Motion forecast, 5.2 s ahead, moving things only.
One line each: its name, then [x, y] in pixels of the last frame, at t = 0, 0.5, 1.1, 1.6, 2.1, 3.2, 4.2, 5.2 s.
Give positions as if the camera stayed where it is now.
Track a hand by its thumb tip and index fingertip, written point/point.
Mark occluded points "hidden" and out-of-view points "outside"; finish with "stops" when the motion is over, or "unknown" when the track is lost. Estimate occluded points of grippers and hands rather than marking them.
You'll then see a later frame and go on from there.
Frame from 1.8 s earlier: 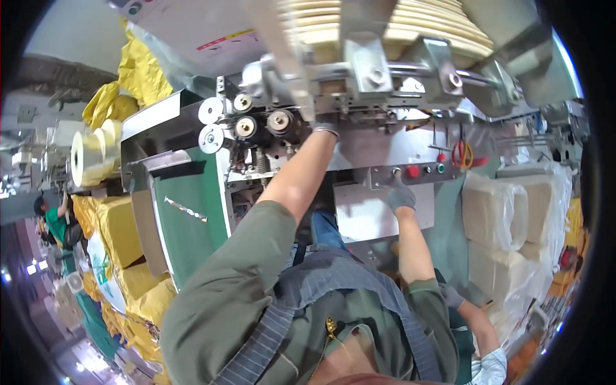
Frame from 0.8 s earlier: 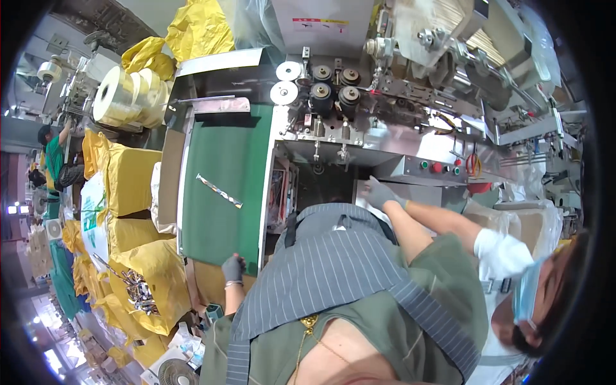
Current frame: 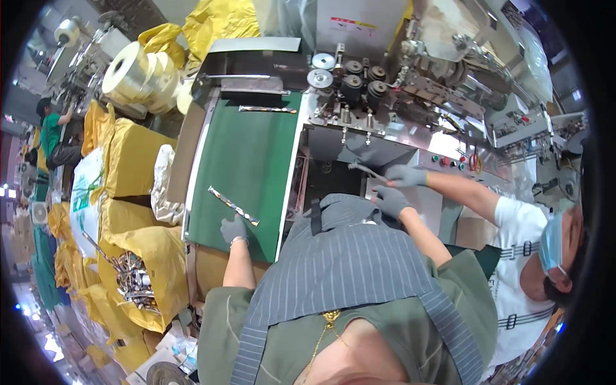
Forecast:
wrapped chopstick packet: [234, 206] [231, 234] [219, 242] [261, 193] [242, 187] [255, 167] [287, 150] [261, 127]
wrapped chopstick packet: hidden [252, 111] [240, 119] [253, 174] [228, 181] [285, 175] [301, 141] [281, 116]
left hand: [237, 215]/[227, 220] [237, 238]/[226, 241] [252, 236]/[248, 238] [266, 182]/[283, 182] [249, 183]/[263, 195] [260, 175]/[275, 195] [275, 149]/[296, 169] [251, 134]/[270, 144]
right hand: [372, 201]/[373, 190] [309, 152]/[307, 145] [259, 128]/[258, 126] [254, 136]/[258, 145] [245, 134]/[243, 153] [267, 81]/[263, 89] [345, 16]/[331, 29] [459, 15]/[458, 17]

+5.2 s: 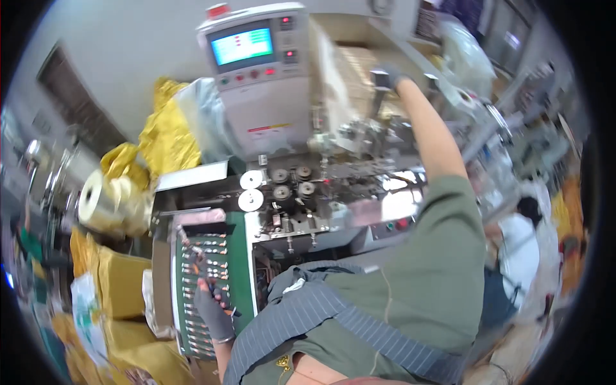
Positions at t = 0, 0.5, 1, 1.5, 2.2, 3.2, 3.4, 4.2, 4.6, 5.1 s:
wrapped chopstick packet: [204, 271] [197, 284] [219, 251] [211, 264] [188, 240] [193, 332] [185, 369] hidden hidden hidden
wrapped chopstick packet: [208, 271] [202, 284] [224, 255] [216, 265] [194, 238] [184, 352] [185, 365] hidden hidden hidden
bare wooden chopstick: hidden hidden hidden hidden [199, 221] [188, 317] [172, 359] hidden hidden hidden
bunch of wrapped chopsticks: [204, 289] [204, 289] [204, 289] [204, 289] [204, 289] [204, 289] [204, 289] [225, 303] [217, 333] [235, 359]
left hand: [196, 280]/[214, 284] [193, 294]/[209, 296] [212, 256]/[229, 262] [206, 262]/[218, 263] [205, 244]/[213, 243] [206, 324]/[211, 318] [184, 361]/[188, 355] outside outside [236, 369]/[246, 372]
right hand: [368, 74]/[369, 76] [431, 9]/[425, 12] [386, 85]/[382, 83] [388, 28]/[389, 28] [194, 167]/[194, 150] [250, 59]/[250, 72] [250, 213]/[241, 207] [208, 255]/[213, 236] [217, 332]/[207, 316] [218, 356]/[216, 335]

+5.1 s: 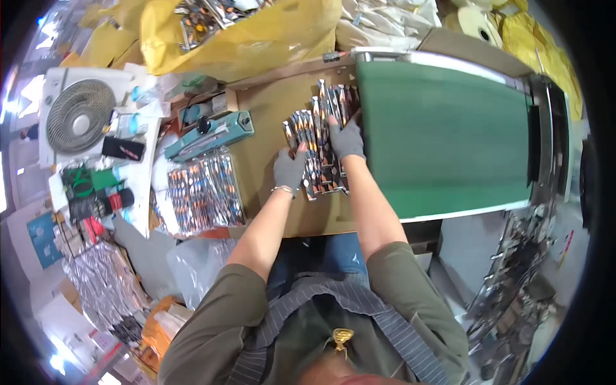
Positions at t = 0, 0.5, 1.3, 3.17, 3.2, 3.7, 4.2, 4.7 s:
bunch of wrapped chopsticks: [321, 140] [284, 155] [197, 198] [197, 186] [197, 186] [212, 181] [196, 246] [216, 265]
clear pack of wrapped chopsticks: [205, 194] [205, 194] [205, 194] [205, 194] [205, 194] [219, 200] [186, 279] [207, 276]
large clear plastic bag: [200, 269] [200, 269] [200, 269] [200, 269] [200, 269] [200, 269] [185, 301] [199, 287]
left hand: [304, 144]/[296, 153] [277, 147]/[283, 148] [183, 228]/[181, 216] [168, 218]/[167, 222] [163, 216]/[163, 220] [216, 200]/[201, 187] [179, 289]/[173, 289] [202, 301]/[203, 295]
right hand: [330, 117]/[362, 110] [276, 157]/[276, 149] [191, 225]/[186, 220] [286, 225]/[286, 218] [284, 223]/[283, 217] [232, 178]/[233, 170] [191, 255]/[190, 249] [200, 270]/[201, 263]

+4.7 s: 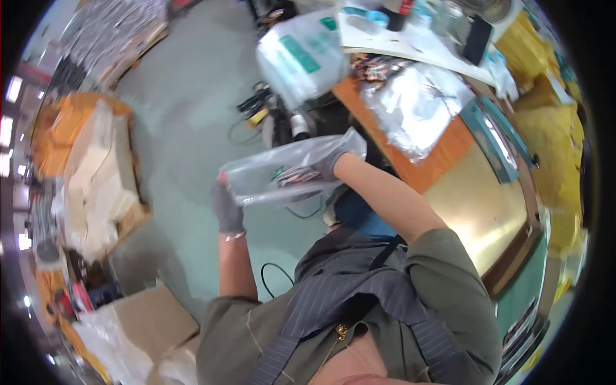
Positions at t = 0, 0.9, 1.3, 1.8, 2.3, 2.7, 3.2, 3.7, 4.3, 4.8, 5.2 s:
large clear plastic bag: [289, 171] [329, 153] stops
small clear plastic bag: hidden [395, 105] [483, 194] [484, 235] [437, 155] [466, 154] [478, 171] [474, 161] [468, 159] stops
bunch of wrapped chopsticks: hidden [538, 313] [538, 313] [538, 313] [538, 313] [538, 313] [508, 234] [500, 228] [493, 219] stops
left hand: [224, 179]/[229, 174] [391, 113]/[385, 103] [481, 202]/[469, 201] [505, 237]/[499, 235] [445, 163]/[446, 158] [478, 192]/[479, 177] [494, 206]/[490, 188] [487, 196]/[481, 182] [484, 192]/[480, 174] stops
right hand: [295, 157]/[292, 151] [444, 259]/[442, 254] [479, 234]/[473, 233] [483, 240]/[480, 238] [439, 305]/[439, 303] [467, 295]/[464, 296] [501, 228]/[512, 241] [474, 256]/[484, 257] [456, 261]/[471, 264] stops

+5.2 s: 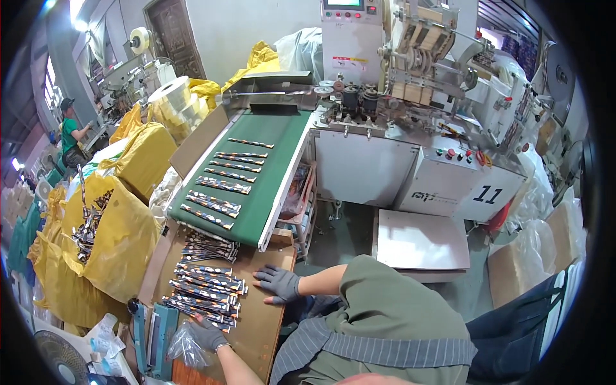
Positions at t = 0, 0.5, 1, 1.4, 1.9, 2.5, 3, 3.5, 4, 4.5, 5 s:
small clear plastic bag: [191, 345] [189, 348] [197, 353] [198, 328] [167, 353] [181, 344] [194, 335] [239, 348] [190, 310] [182, 341] [207, 342]
bunch of wrapped chopsticks: [206, 294] [206, 294] [206, 294] [209, 290] [181, 319] [265, 351] [266, 346] [249, 337] [192, 316] [180, 348] [209, 344]
left hand: [197, 315]/[189, 320] [203, 317]/[194, 319] [201, 315]/[187, 321] [187, 286]/[192, 295] [208, 329]/[169, 322] [225, 365]/[235, 332] [214, 357]/[212, 354] [226, 339]/[222, 340] [155, 330]/[158, 332] [152, 342]/[154, 335] [191, 341]/[189, 338]
right hand: [268, 300]/[256, 282] [265, 305]/[249, 290] [202, 221]/[200, 203] [193, 291]/[197, 272] [202, 334]/[172, 313] [211, 349]/[205, 352] [199, 329]/[190, 333] [226, 324]/[223, 321] [170, 274]/[173, 276] [173, 330]/[159, 312] [126, 291]/[128, 281]

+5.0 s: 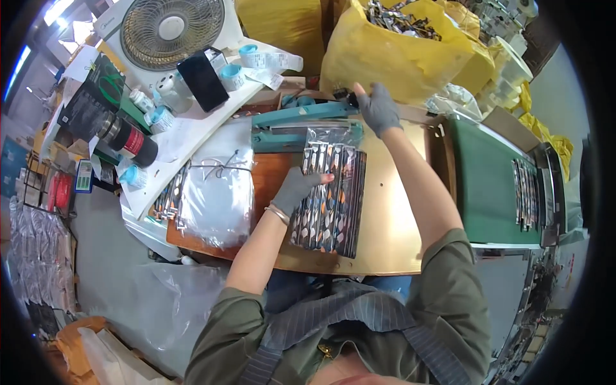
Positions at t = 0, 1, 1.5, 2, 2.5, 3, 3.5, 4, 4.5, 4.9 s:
small clear plastic bag: [329, 194] [307, 181] [306, 192] [288, 203] stops
bunch of wrapped chopsticks: [329, 199] [307, 183] [306, 195] [288, 205] stops
small clear plastic bag: hidden hidden hidden [216, 200] [320, 229] [287, 167] [308, 167] [317, 177] [310, 171] [317, 165]
bunch of wrapped chopsticks: [526, 193] [526, 193] [526, 193] [526, 193] [526, 193] [526, 193] [526, 193] [526, 193] [400, 175] [384, 178]
left hand: [330, 180]/[327, 174] [303, 163]/[301, 158] [303, 228]/[292, 212] [213, 198]/[211, 198] [310, 226]/[316, 227] [321, 161]/[317, 146] [337, 171]/[323, 156] [345, 180]/[330, 162] [353, 188]/[341, 169] [361, 181]/[342, 164]
right hand: [360, 87]/[371, 86] [335, 119]/[356, 104] [314, 228]/[318, 209] [345, 250]/[351, 232] [337, 221]/[341, 219] [358, 251]/[370, 230] [359, 252]/[371, 231] [366, 255]/[378, 234] [407, 166]/[431, 161] [456, 176]/[465, 160]

